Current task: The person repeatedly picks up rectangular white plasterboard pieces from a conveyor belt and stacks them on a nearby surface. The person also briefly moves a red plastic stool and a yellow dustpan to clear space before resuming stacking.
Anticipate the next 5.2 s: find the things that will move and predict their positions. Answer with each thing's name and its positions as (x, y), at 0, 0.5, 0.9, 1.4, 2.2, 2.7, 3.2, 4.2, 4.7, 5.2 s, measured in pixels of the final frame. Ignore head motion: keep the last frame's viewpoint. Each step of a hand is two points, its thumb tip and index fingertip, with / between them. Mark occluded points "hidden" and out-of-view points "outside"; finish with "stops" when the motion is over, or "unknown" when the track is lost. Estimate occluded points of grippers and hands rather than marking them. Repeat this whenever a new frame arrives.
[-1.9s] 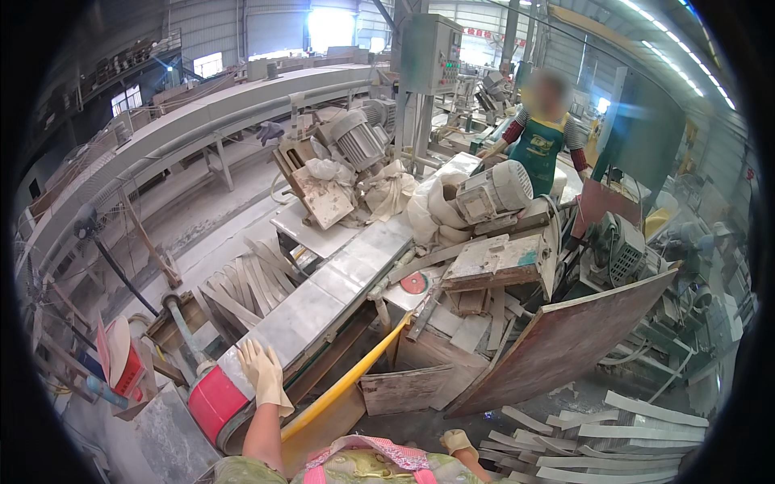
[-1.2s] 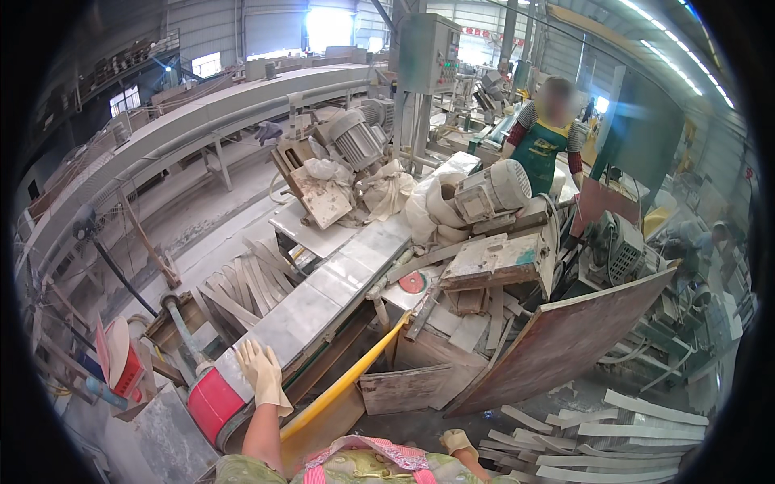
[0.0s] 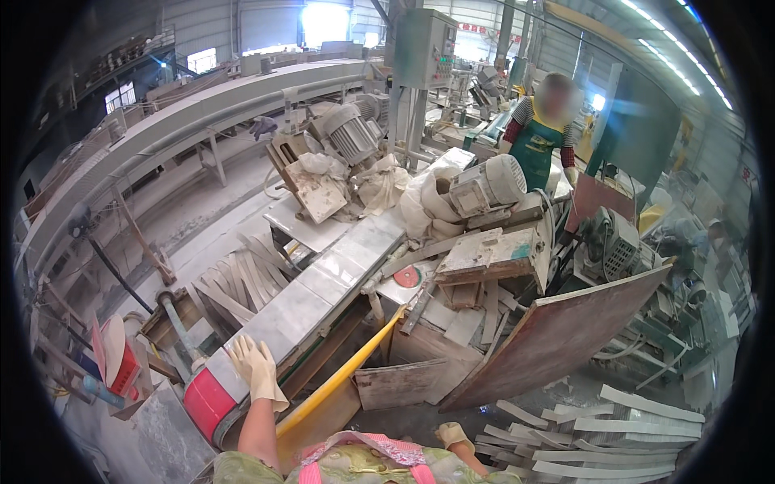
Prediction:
stack of white rectangular tiles: (229, 369) (229, 369) (229, 369) (229, 369) (229, 369) hidden hidden hidden (195, 404) (204, 389)
left hand: (261, 344)/(246, 336) (261, 344)/(246, 336) (259, 344)/(244, 337) (263, 343)/(249, 336) (258, 343)/(244, 335) (245, 346)/(231, 340) (223, 361)/(209, 354) (239, 369)/(221, 360) (183, 376)/(181, 379) (204, 368)/(215, 372)
right hand: (440, 426)/(435, 432) (442, 426)/(436, 431) (438, 429)/(435, 430) (443, 427)/(438, 431) (443, 426)/(443, 425) (438, 424)/(439, 425) (443, 424)/(444, 424) (469, 435)/(469, 435) (454, 412)/(444, 416) (312, 368)/(312, 359)

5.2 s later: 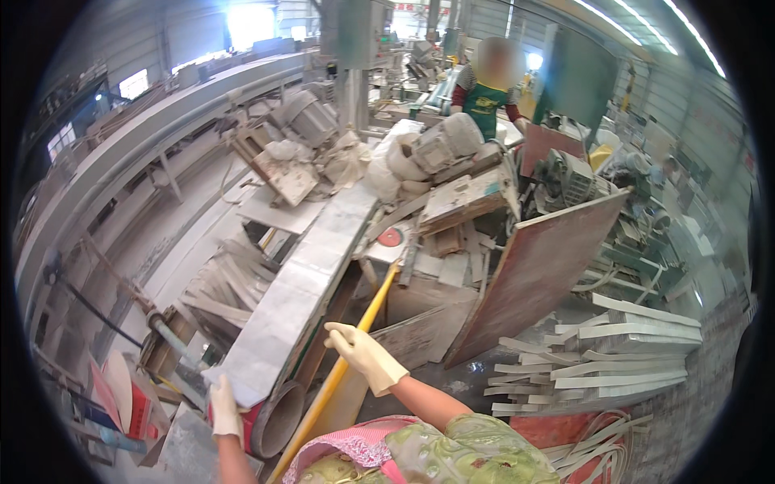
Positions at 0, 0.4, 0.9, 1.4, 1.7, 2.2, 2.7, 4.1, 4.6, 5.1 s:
stack of white rectangular tiles: (235, 385) (221, 404) (230, 379) (240, 374) (241, 368) (229, 381) (238, 355) (253, 327) (258, 328) (254, 321)
left hand: (220, 374)/(230, 376) (214, 398)/(218, 391) (219, 370)/(233, 369) (241, 366)/(228, 374) (235, 360)/(228, 361) (223, 376)/(217, 369) (234, 341)/(234, 353) (265, 319)/(230, 321) (260, 319)/(226, 320) (258, 313)/(237, 301)
right hand: (334, 334)/(329, 328) (259, 389)/(258, 357) (257, 365)/(259, 358) (266, 371)/(265, 338) (269, 344)/(274, 336) (264, 369)/(257, 344) (251, 349)/(257, 333) (286, 304)/(287, 303) (296, 309)/(302, 280) (272, 310)/(274, 316)

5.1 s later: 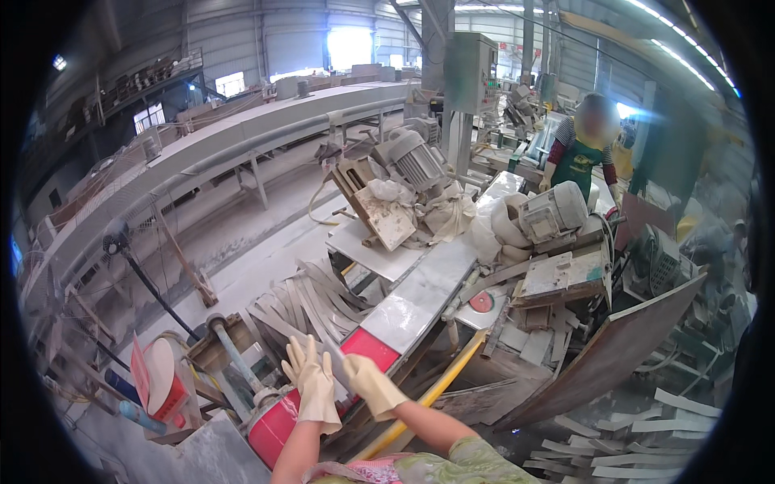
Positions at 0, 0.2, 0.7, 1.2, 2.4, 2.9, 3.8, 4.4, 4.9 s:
stack of white rectangular tiles: (325, 369) (325, 381) (328, 385) (332, 387) (325, 391) (325, 390) (318, 386) (333, 383) (317, 387)
left hand: (329, 357)/(308, 340) (333, 363)/(330, 363) (332, 362)/(331, 368) (331, 360)/(331, 366) (326, 369)/(326, 366) (325, 370)/(324, 362) (299, 364)/(311, 353) (304, 373)/(305, 364) (309, 421)/(286, 372)
right hand: (345, 359)/(345, 364) (344, 361)/(343, 359) (381, 334)/(388, 332) (357, 347)/(362, 333) (403, 318)/(413, 295) (380, 322)/(375, 330) (336, 422)/(374, 375) (347, 405)/(359, 354) (331, 408)/(349, 358)

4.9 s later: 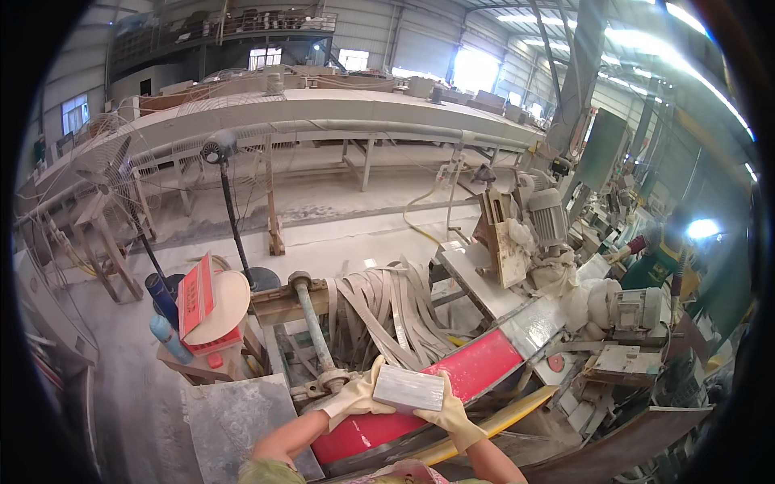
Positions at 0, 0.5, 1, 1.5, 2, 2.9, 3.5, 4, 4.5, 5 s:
stack of white rectangular tiles: (409, 388) (404, 390) (393, 381) (468, 450) outside hidden hidden hidden hidden hidden
left hand: (388, 418)/(384, 363) (384, 414)/(385, 359) (378, 400)/(389, 380) (461, 435)/(450, 431) outside unknown
right hand: (413, 412)/(448, 372) (415, 417)/(440, 370) (404, 402)/(419, 371) (506, 455)/(469, 458) unknown

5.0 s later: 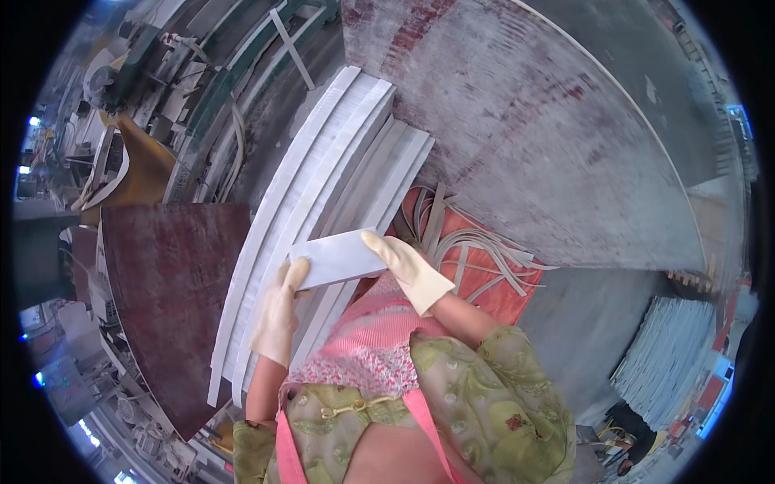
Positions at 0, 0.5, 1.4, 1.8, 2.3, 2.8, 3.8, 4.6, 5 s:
stack of white rectangular tiles: (338, 258) (416, 135) (417, 138) (414, 129) stops
left hand: (301, 264)/(299, 260) (391, 135)/(395, 124) (382, 144)/(384, 147) (386, 170)/(380, 170) (371, 170)/(381, 171) (364, 178)/(370, 172) (363, 185)/(369, 180) (359, 171)/(361, 165) (362, 171)/(361, 161)
right hand: (370, 234)/(356, 244) (445, 131)/(434, 147) (451, 143)/(439, 162) (407, 153)/(417, 122) stops

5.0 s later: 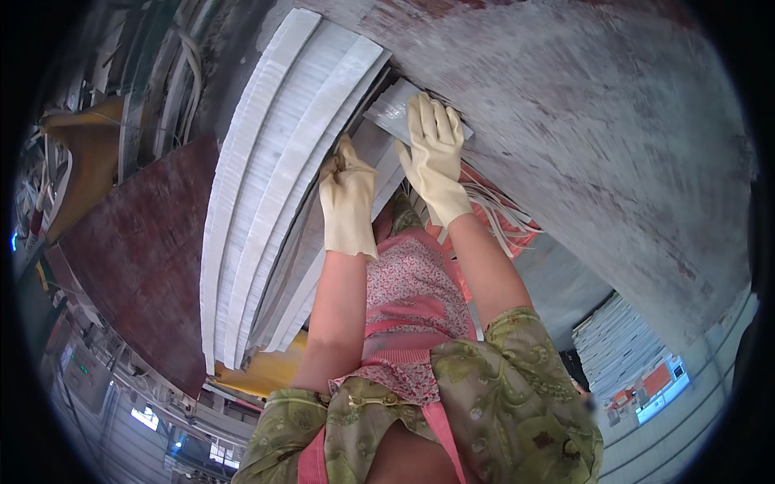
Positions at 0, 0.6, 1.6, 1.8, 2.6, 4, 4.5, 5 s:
left hand: (333, 156)/(332, 140) (327, 156)/(334, 145) (322, 165)/(340, 151) (328, 144)/(339, 128) (326, 139)/(335, 124) (329, 251)/(326, 234) (291, 302)/(290, 310) (273, 327)/(270, 338)
right hand: (398, 143)/(413, 100) (442, 157)/(471, 127) (468, 142)/(463, 133) (464, 176)/(449, 166) (444, 101)/(444, 116) (436, 181)/(441, 172) (446, 258)/(439, 257) (403, 196)/(434, 172)

